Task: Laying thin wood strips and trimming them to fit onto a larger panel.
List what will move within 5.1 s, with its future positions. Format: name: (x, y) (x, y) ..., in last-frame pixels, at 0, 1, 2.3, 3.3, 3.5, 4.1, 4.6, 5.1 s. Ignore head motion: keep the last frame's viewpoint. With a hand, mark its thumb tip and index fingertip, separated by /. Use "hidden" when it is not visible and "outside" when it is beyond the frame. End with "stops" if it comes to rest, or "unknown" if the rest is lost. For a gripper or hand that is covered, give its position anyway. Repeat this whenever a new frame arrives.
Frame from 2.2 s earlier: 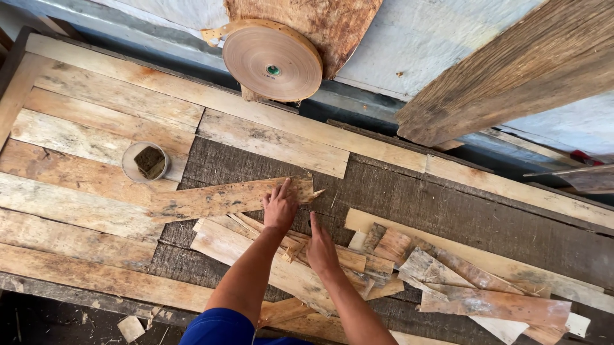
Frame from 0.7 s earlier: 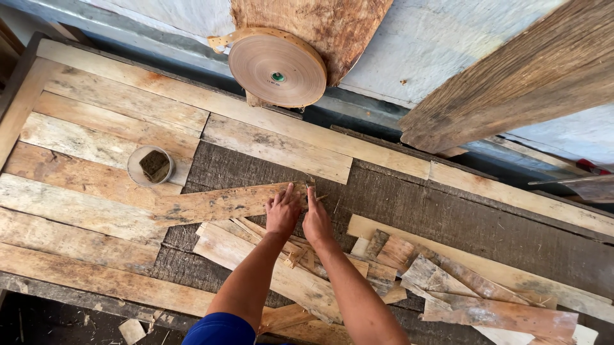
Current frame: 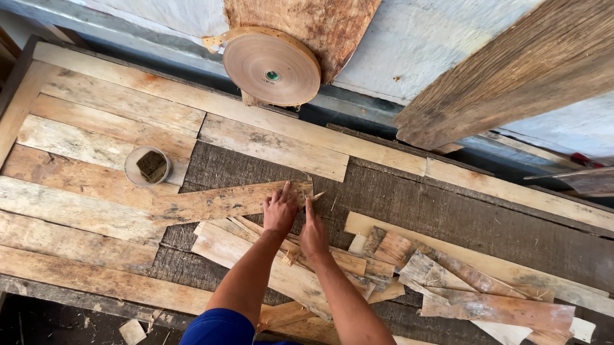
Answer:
red utility knife: (307, 205) (306, 195) (311, 206) (306, 192) (306, 191) (308, 203) (314, 207) (307, 220)
left hand: (295, 205)/(296, 191) (295, 207)/(296, 190) (296, 204)/(296, 192) (293, 209)/(297, 191) (294, 207)/(296, 191) (293, 205)/(295, 192) (296, 206)/(295, 193) (292, 207)/(298, 205)
right hand: (310, 220)/(311, 196) (308, 210)/(311, 184) (312, 222)/(314, 198) (305, 209)/(310, 182) (306, 204)/(309, 181) (308, 221)/(311, 195) (313, 224)/(316, 197) (311, 235)/(313, 209)

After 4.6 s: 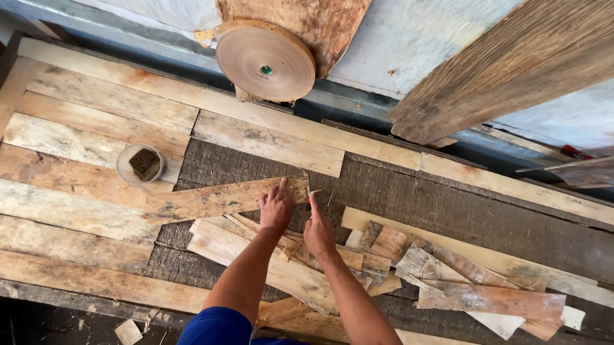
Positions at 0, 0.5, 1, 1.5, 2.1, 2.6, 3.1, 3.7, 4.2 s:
red utility knife: (311, 202) (305, 215) (305, 214) (304, 214) (304, 216) (303, 217) (304, 220) (306, 214) (305, 212)
left hand: (293, 202)/(292, 189) (289, 203)/(294, 201) stops
right hand: (311, 220)/(313, 193) (309, 230)/(310, 204) (309, 230)/(310, 203) (311, 234)/(306, 206) (308, 236)/(308, 207) (310, 237)/(309, 209) (309, 241)/(308, 212) (309, 230)/(311, 203) (308, 228)/(309, 202)

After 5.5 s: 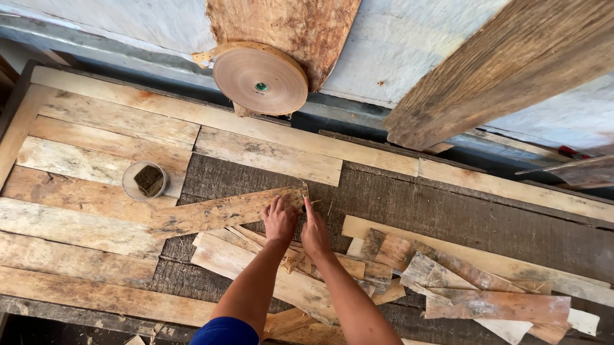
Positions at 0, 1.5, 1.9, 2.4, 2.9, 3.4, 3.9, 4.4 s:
left hand: (296, 211)/(294, 212) (294, 214)/(295, 209) (288, 217)/(291, 194) stops

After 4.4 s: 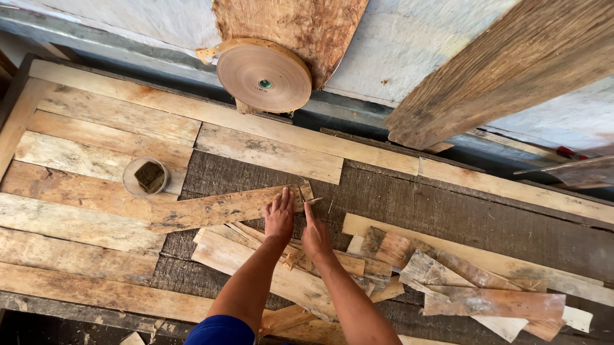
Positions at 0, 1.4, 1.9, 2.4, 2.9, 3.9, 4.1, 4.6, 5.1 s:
red utility knife: (306, 211) hidden hidden hidden (331, 224) (332, 213) (332, 211) (333, 216) (318, 203)
small jagged wood offcut: (307, 192) (306, 191) (305, 194) (304, 191) (306, 173) hidden hidden hidden hidden
left hand: (287, 214)/(290, 191) (283, 214)/(290, 191) (284, 214)/(290, 192) (288, 212)/(291, 192) (293, 209)/(289, 188) (295, 208)/(293, 189) (287, 215)/(287, 198) (256, 221)/(246, 189) (253, 228)/(246, 191)
right hand: (308, 228)/(309, 201) (307, 212)/(308, 197) (303, 198)/(308, 197) (303, 193)/(308, 191) (304, 173)/(307, 174) (325, 189)/(332, 183) (324, 216)/(337, 204) (328, 218)/(339, 209) (308, 202)/(313, 203)

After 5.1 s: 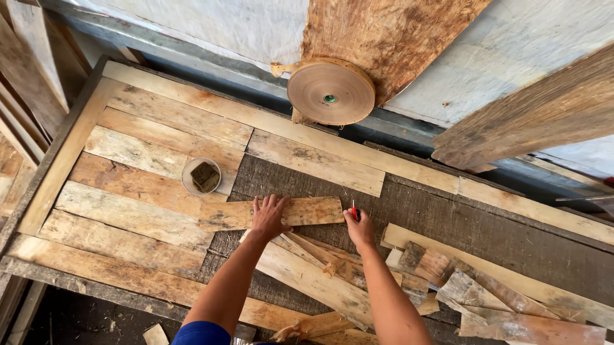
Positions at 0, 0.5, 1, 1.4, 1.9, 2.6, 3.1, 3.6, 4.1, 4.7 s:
mottled orange-brown wood strip: (272, 213) (283, 212) (308, 200) (313, 188) (307, 190) stops
red utility knife: (354, 213) (360, 220) (378, 228) (378, 224) (375, 222) stops
left hand: (291, 232)/(287, 195) (301, 232)/(300, 195) (307, 213)/(308, 190) (304, 208)/(307, 185) (298, 205)/(301, 182) (299, 205)/(298, 181) stops
right hand: (345, 211)/(349, 212) (350, 216)/(352, 212) (370, 219)/(373, 219) (371, 217)/(373, 217) (367, 216)/(370, 215) (366, 214)/(368, 213) (365, 215)/(368, 212) stops

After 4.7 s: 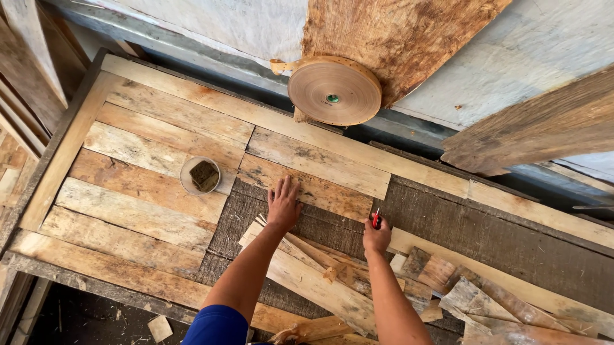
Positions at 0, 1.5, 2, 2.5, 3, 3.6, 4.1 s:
red utility knife: (376, 221) (318, 237) (305, 237) (325, 263) (334, 256) (339, 271) (363, 272)
bunch of long pale wood strips: (323, 282) (323, 282) (323, 282) (321, 278) (321, 278) (329, 288) (345, 293)
left hand: (300, 204)/(297, 181) (303, 250)/(303, 242) (215, 211)/(198, 193) (277, 242)/(275, 219) (276, 256)/(267, 230) (285, 267)/(275, 234) (302, 274)/(296, 243)
right hand: (367, 218)/(373, 215) (306, 240)/(306, 238) (297, 238)/(302, 234) (316, 272)/(326, 268) (323, 280)/(337, 247) (325, 298)/(342, 256) (353, 296)/(365, 265)

